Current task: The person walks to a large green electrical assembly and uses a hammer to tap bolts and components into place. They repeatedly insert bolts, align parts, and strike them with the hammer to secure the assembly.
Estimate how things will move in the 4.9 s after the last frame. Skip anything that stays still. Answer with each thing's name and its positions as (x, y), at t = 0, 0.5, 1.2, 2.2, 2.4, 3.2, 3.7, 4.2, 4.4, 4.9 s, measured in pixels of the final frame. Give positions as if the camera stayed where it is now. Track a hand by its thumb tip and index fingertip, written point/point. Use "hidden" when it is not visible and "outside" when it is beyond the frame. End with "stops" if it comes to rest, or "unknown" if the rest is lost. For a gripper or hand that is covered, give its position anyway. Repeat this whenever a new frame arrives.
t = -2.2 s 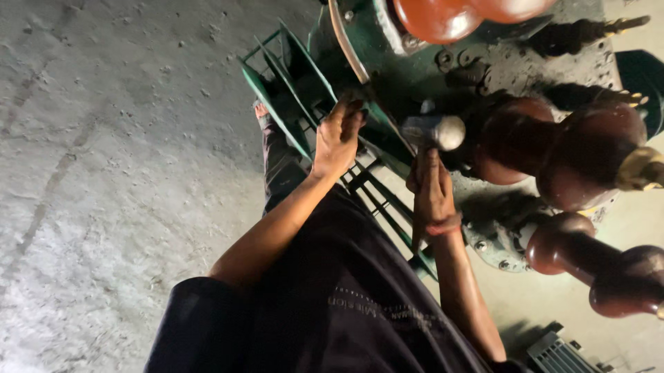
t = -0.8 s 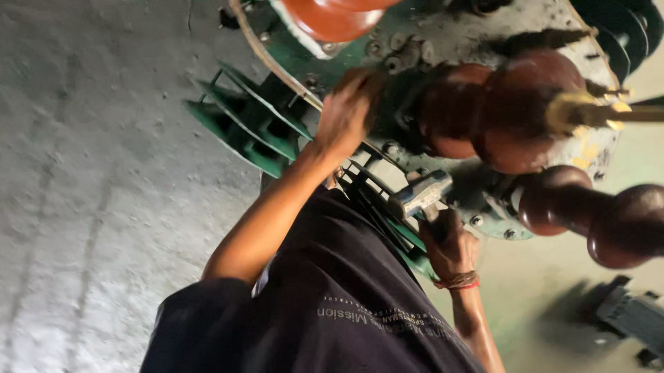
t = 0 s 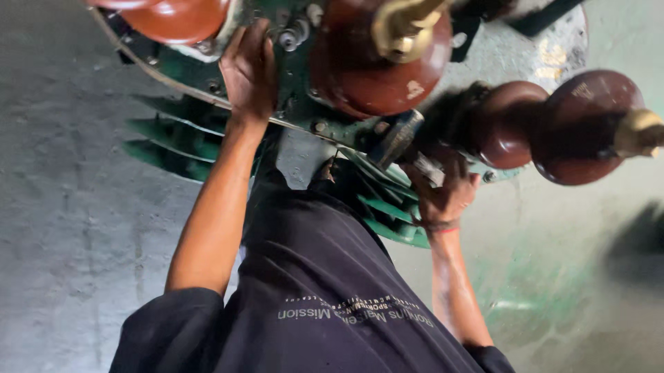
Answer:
blue-headed hammer with wooden handle: (407, 151) (360, 169) stops
left hand: (268, 39)/(269, 24) (245, 151)/(248, 145) (282, 85)/(286, 70) (261, 141)/(265, 134) (255, 147)/(256, 136) (255, 151)/(256, 136) (264, 144)/(250, 122) (250, 122)/(223, 102) (243, 106)/(225, 89) (250, 92)/(247, 84)
right hand: (411, 165)/(435, 152) (442, 79)/(453, 68) (460, 72)/(464, 65) (263, 134)/(267, 125) (257, 156)/(256, 136) (256, 152)/(259, 141) (275, 129)/(289, 122) (287, 90)/(293, 93) (305, 74)/(307, 76) (279, 92)/(282, 84)

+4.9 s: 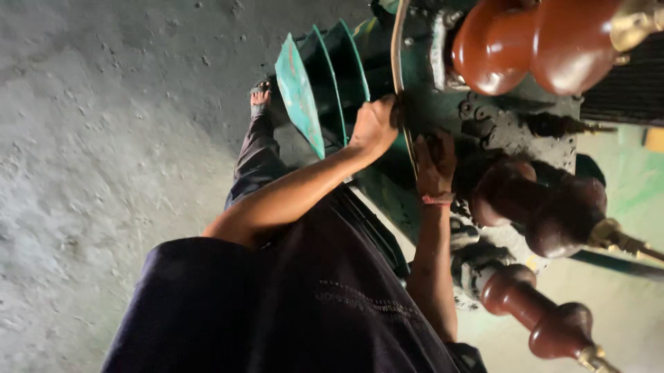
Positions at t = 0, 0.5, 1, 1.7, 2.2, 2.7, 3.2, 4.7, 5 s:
blue-headed hammer with wooden handle: (462, 238) (462, 238) (462, 238) (462, 238) (462, 238) (462, 238) (452, 244) (457, 155) (437, 144)
left hand: (397, 108)/(399, 101) (388, 97)/(395, 97) (389, 93)/(401, 93) (398, 92)/(404, 91) (410, 103)/(416, 88) (393, 101)/(405, 92) (391, 102)/(406, 90) (404, 122)/(405, 112) (406, 122)/(409, 107)
right hand: (422, 135)/(426, 132) (427, 108)/(428, 101) (421, 99)/(428, 92) (405, 92)/(427, 89) (409, 100)/(427, 82) (456, 262)/(488, 265) (434, 269)/(447, 265) (468, 163)/(439, 153) (469, 147)/(431, 153)

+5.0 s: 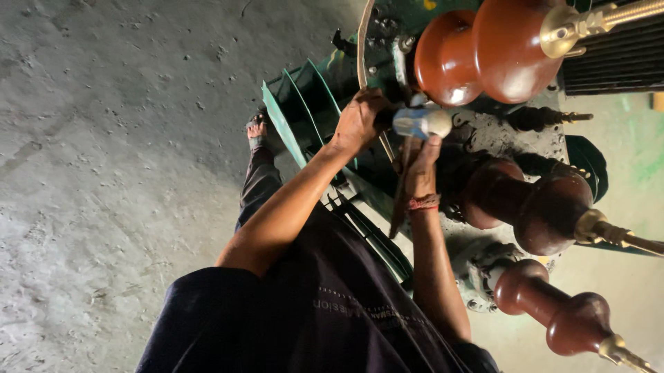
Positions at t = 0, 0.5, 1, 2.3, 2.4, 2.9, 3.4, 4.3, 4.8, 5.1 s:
blue-headed hammer with wooden handle: (417, 136) (417, 134) (420, 133) (434, 133) (440, 138) (423, 131) (429, 150) (434, 140) (410, 126) (434, 133)
right hand: (447, 140)/(414, 150) (453, 126)/(410, 134) (459, 132)/(426, 139) (460, 136)/(424, 135) (455, 135)/(423, 131) (460, 134)/(421, 137) (469, 150)/(418, 156) (476, 147)/(434, 133) (442, 123)/(422, 135) (461, 131)/(423, 127)

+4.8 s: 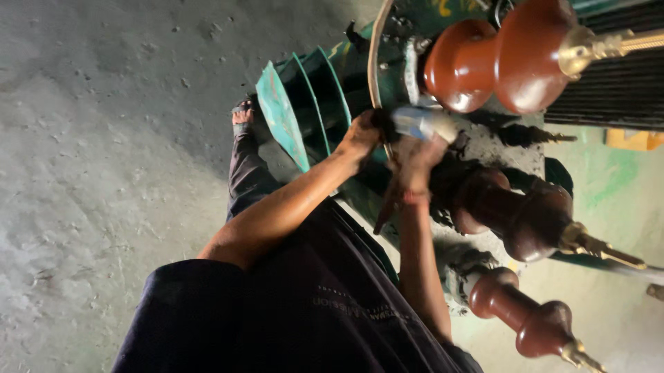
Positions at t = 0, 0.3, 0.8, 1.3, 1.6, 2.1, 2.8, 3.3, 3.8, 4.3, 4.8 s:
blue-headed hammer with wooden handle: (417, 137) (441, 146) (413, 142) (391, 253) (377, 259) (411, 226) (421, 232) (412, 270) (383, 188) (387, 140) (377, 165)
left hand: (383, 132)/(390, 123) (383, 130)/(391, 118) (380, 132)/(386, 123) (371, 127)/(378, 116) (357, 108)/(361, 96) (374, 78)/(362, 78) (374, 52)/(358, 50) (367, 86)/(368, 88) (359, 117)/(369, 106) (341, 123)/(356, 124) (335, 132)/(341, 133)
right hand: (443, 137)/(422, 147) (463, 146)/(424, 139) (442, 141)/(405, 148) (415, 261)/(386, 247) (393, 271)/(370, 250) (397, 238)/(407, 242) (407, 235)/(424, 242) (405, 268)/(418, 262) (418, 200)/(387, 186) (418, 138)/(393, 131) (378, 169)/(368, 167)

